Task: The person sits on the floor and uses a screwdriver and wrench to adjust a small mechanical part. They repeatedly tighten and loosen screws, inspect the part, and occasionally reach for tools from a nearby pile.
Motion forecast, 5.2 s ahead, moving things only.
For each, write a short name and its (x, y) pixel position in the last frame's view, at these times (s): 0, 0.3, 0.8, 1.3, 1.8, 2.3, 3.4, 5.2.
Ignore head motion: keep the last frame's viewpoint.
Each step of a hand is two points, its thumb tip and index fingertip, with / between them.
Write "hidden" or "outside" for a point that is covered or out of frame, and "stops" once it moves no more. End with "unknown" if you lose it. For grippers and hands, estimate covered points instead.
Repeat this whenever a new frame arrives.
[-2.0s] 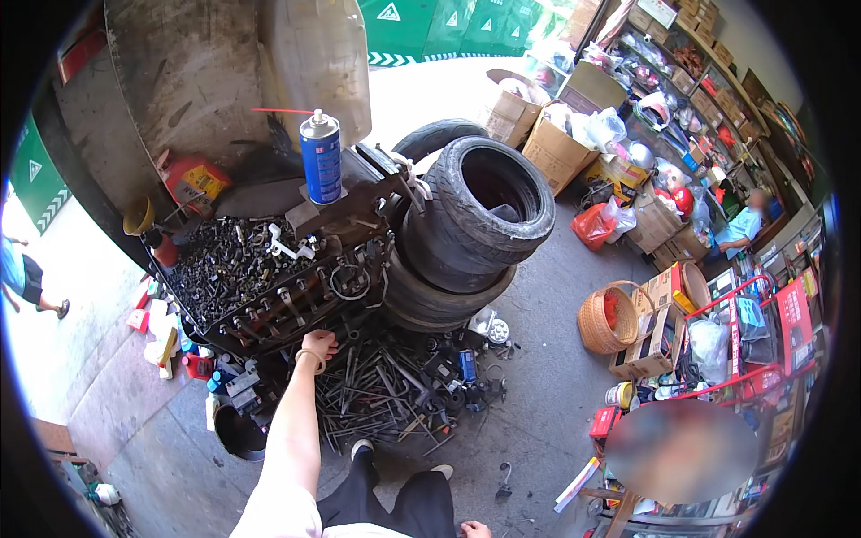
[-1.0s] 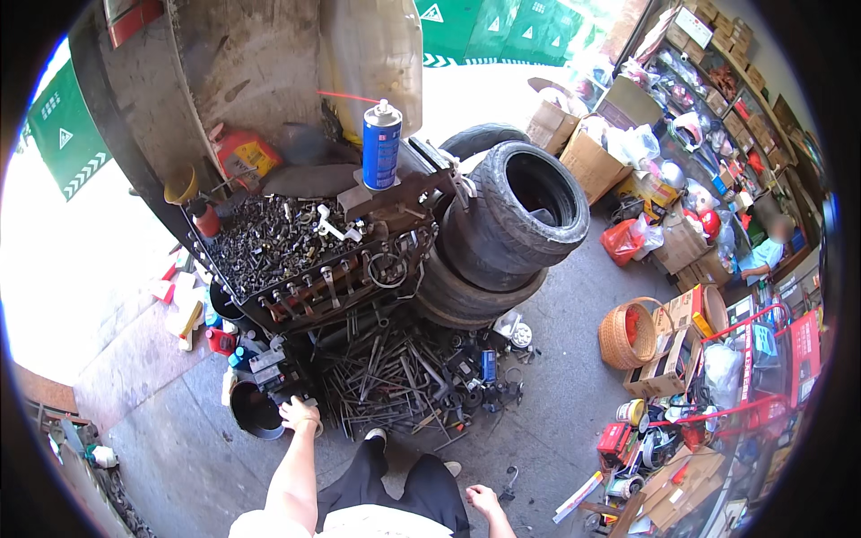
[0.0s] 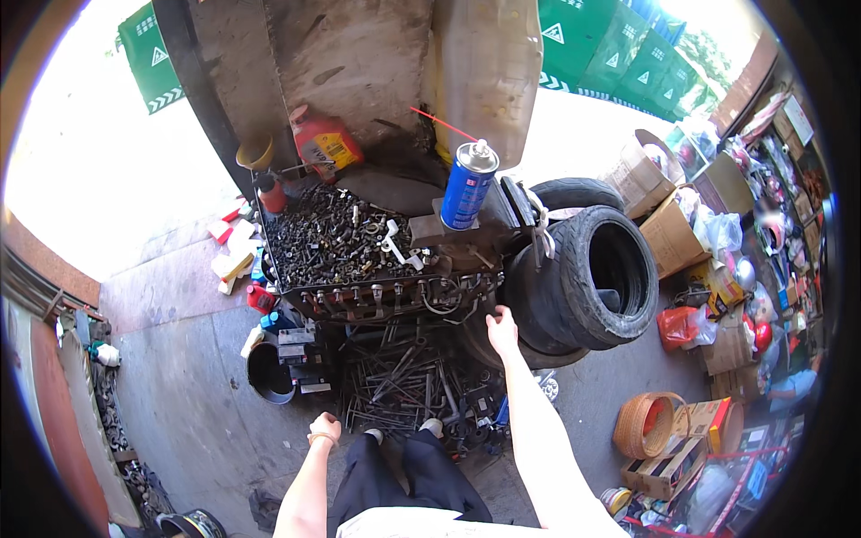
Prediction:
small silver wrench: hidden hidden hidden hidden (500, 282) (486, 341) (311, 479) hidden
silver open-end wrench: hidden hidden hidden hidden hidden hidden (482, 301) outside
left hand: (335, 424)/(335, 421) (350, 457)/(349, 455) (355, 457)/(354, 454) (365, 457)/(364, 455) (363, 466)/(361, 464) (421, 411)/(419, 404) (323, 484)/(320, 485) (418, 518)/(418, 514)
right hand: (488, 317)/(497, 309) (487, 293)/(504, 287) (499, 290)/(503, 290) (492, 289)/(500, 286) (492, 285)/(499, 282) (483, 329)/(485, 324) (488, 291)/(497, 294) outside

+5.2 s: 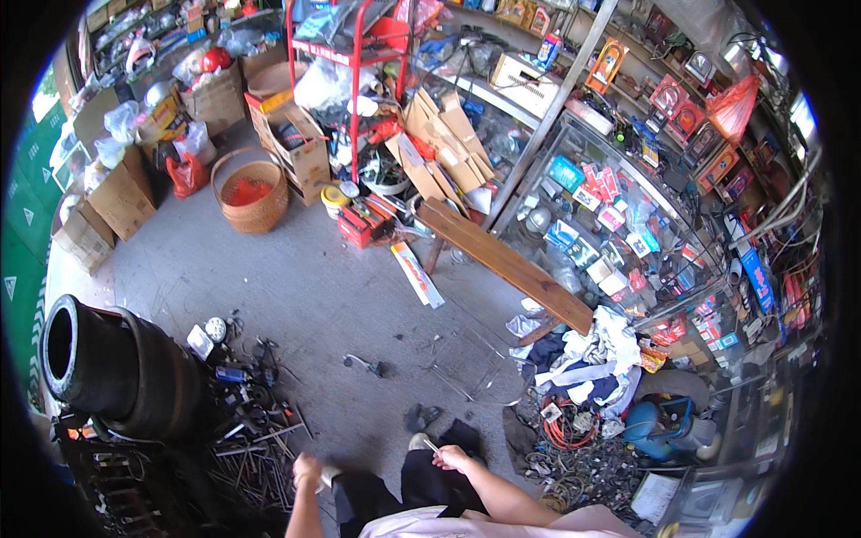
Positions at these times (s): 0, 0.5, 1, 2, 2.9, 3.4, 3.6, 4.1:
black brake master cylinder with silver lever: (371, 366) (371, 366) (371, 366) (368, 369) (367, 364) (359, 343) (371, 337) (371, 333)
silver open-end wrench: (432, 447) (400, 368) (384, 346) (381, 362) (370, 358) (362, 331) (368, 328) (370, 324)
left hand: (309, 469)/(308, 467) (323, 417)/(322, 416) (354, 389)/(353, 387) (385, 366)/(374, 384) (384, 365)/(369, 374) (373, 349)/(356, 354) (385, 342)/(360, 346) (392, 340)/(359, 338)
right hand: (428, 451)/(423, 456) (408, 373)/(406, 380) (389, 341)/(394, 346) (385, 357)/(388, 359) (372, 352)/(374, 354) (363, 329)/(361, 330) (373, 322)/(372, 323) (374, 323)/(379, 314)

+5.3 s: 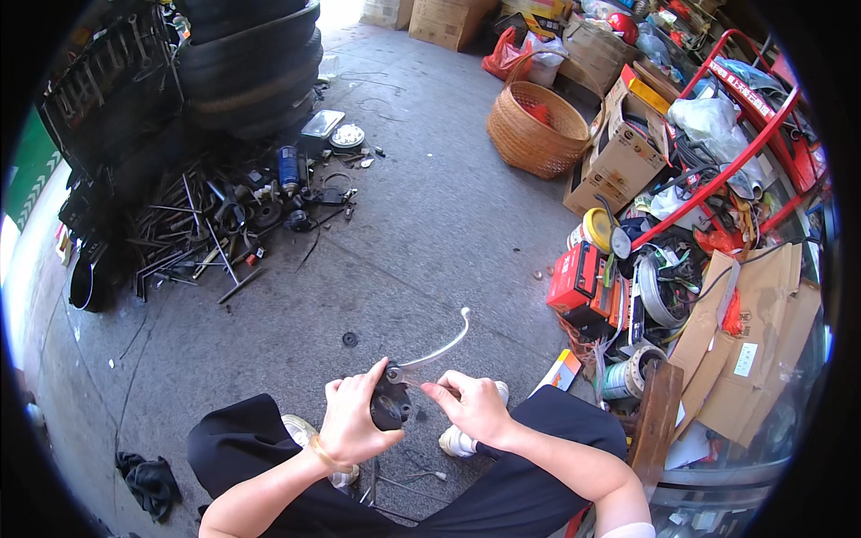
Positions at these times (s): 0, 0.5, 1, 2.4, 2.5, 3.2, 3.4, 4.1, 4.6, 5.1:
black brake master cylinder with silver lever: (391, 391) (404, 388) (401, 392) (414, 435) (414, 435) (391, 386) (393, 389) (409, 418) (413, 437) (404, 422)
silver open-end wrench: (416, 385) (423, 382) (429, 383) (444, 406) (443, 406) (421, 381) (413, 390) (440, 398) (443, 417) (434, 404)
left hand: (398, 431)/(383, 362) (415, 428)/(389, 366) (413, 432)/(390, 370) (392, 467)/(427, 403) (392, 467)/(426, 403) (394, 425)/(386, 356) (392, 424)/(387, 355) (392, 452)/(415, 390) (387, 465)/(424, 410) (383, 456)/(413, 398)
right hand: (427, 388)/(440, 395) (427, 391)/(430, 416) (445, 380)/(470, 391) (452, 382)/(475, 387) (452, 381)/(474, 387) (426, 382)/(449, 390) (414, 396)/(431, 407) (451, 391)/(498, 385) (450, 413)/(490, 395) (440, 401)/(475, 394)

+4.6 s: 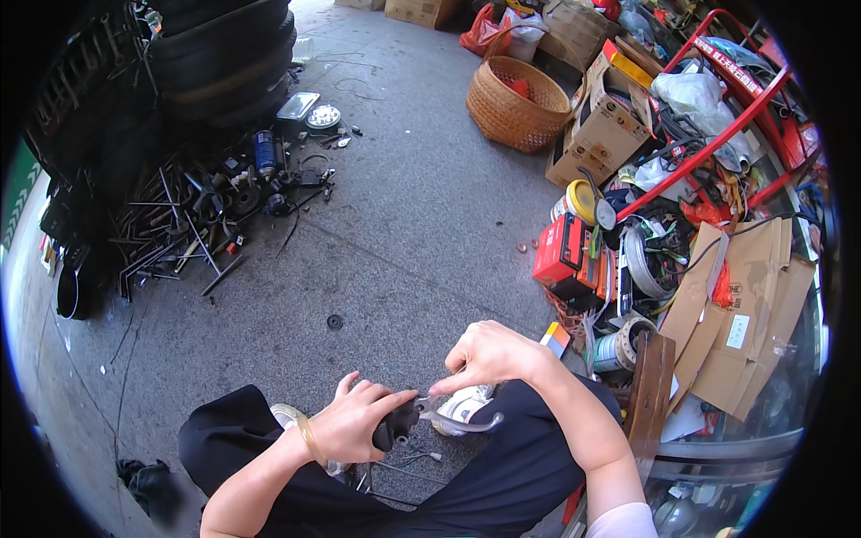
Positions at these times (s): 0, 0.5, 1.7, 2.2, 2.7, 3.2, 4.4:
black brake master cylinder with silver lever: (404, 418) (393, 403) (379, 385) (374, 363) (372, 373) (375, 384) (395, 374)
silver open-end wrench: (432, 397) (423, 383) (406, 369) (423, 374) (422, 388) (424, 390) (432, 374)
left hand: (379, 449)/(412, 390) (374, 440)/(400, 378) (372, 416)/(380, 357) (364, 385)/(373, 374) (365, 394)/(370, 392) (376, 407)/(367, 398) (384, 397)/(402, 371)
right hand: (439, 392)/(479, 372) (428, 380)/(465, 371) (416, 370)/(456, 373) (437, 386)/(457, 380) (435, 389)/(438, 375) (436, 392)/(440, 379) (450, 378)/(468, 372)

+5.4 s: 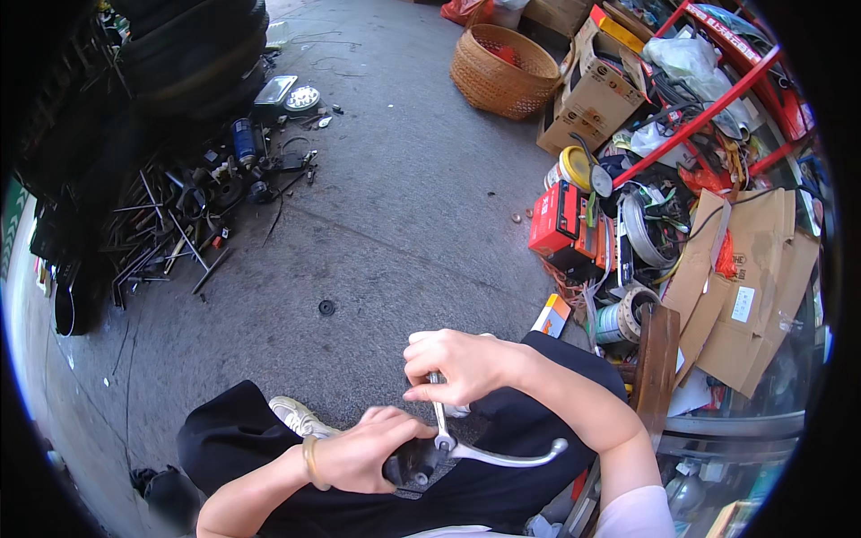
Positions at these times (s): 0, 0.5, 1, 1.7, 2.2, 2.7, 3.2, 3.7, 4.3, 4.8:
black brake master cylinder with silver lever: (426, 459) (417, 456) (390, 459) (333, 393) (331, 386) (353, 387) (383, 394) (379, 382) (322, 365) (326, 374)
silver open-end wrench: (440, 414) (424, 404) (407, 393) (409, 381) (407, 385) (429, 376) (447, 376) (453, 363) (401, 372) (403, 374)
left hand: (398, 478)/(430, 433) (388, 494)/(419, 436) (356, 493)/(418, 436) (259, 389)/(359, 392) (265, 380)/(359, 383) (287, 375)/(377, 383) (328, 390)/(410, 404) (332, 377)/(403, 386) (256, 360)/(349, 363) (259, 365)/(355, 373)
right hand: (412, 398)/(435, 384) (379, 381)/(420, 385) (380, 351)/(414, 370) (427, 384)/(436, 377) (422, 389)/(432, 387) (446, 373)/(464, 369) (468, 362)/(486, 339) (478, 354)/(495, 334) (419, 384)/(425, 380) (427, 374)/(430, 370)

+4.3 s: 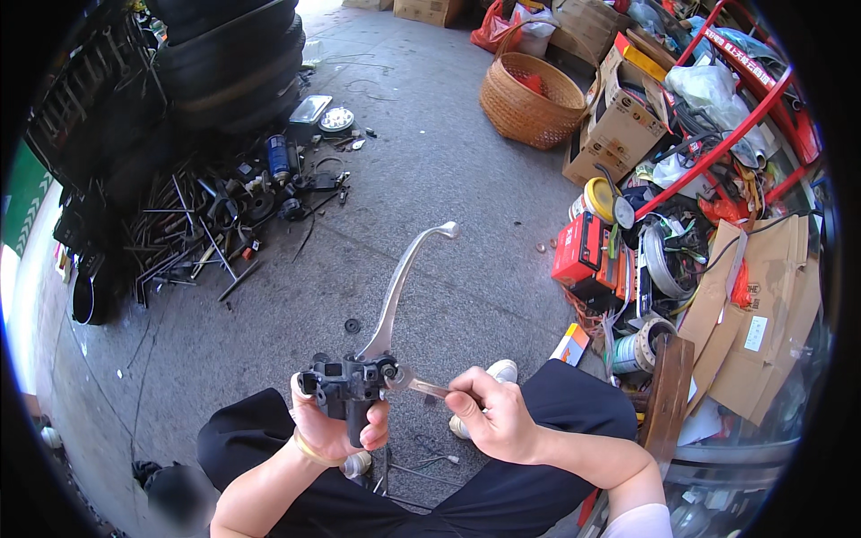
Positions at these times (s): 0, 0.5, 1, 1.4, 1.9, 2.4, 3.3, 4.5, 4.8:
black brake master cylinder with silver lever: (354, 378) (357, 387) (390, 407) (392, 410) (393, 407) (389, 388) (356, 377) (345, 362) (343, 367)
silver open-end wrench: (429, 389) (432, 390) (473, 380) (475, 383) (473, 388) (484, 330) (430, 369) (464, 328) (413, 379)
left hand: (290, 370)/(381, 378) (292, 375)/(385, 388) (333, 398)/(423, 418) (340, 399)/(424, 413) (360, 419)/(406, 400) (385, 430)/(381, 353) (299, 382)/(379, 361) (292, 362)/(365, 354) (290, 364)/(364, 362)
right hand: (446, 400)/(450, 397) (454, 391)/(456, 388) (486, 378)/(500, 351) (491, 381)/(505, 350) (496, 390)/(499, 380) (503, 334)/(512, 325) (448, 370)/(444, 364) (489, 347)/(485, 363) (432, 391)/(428, 400)

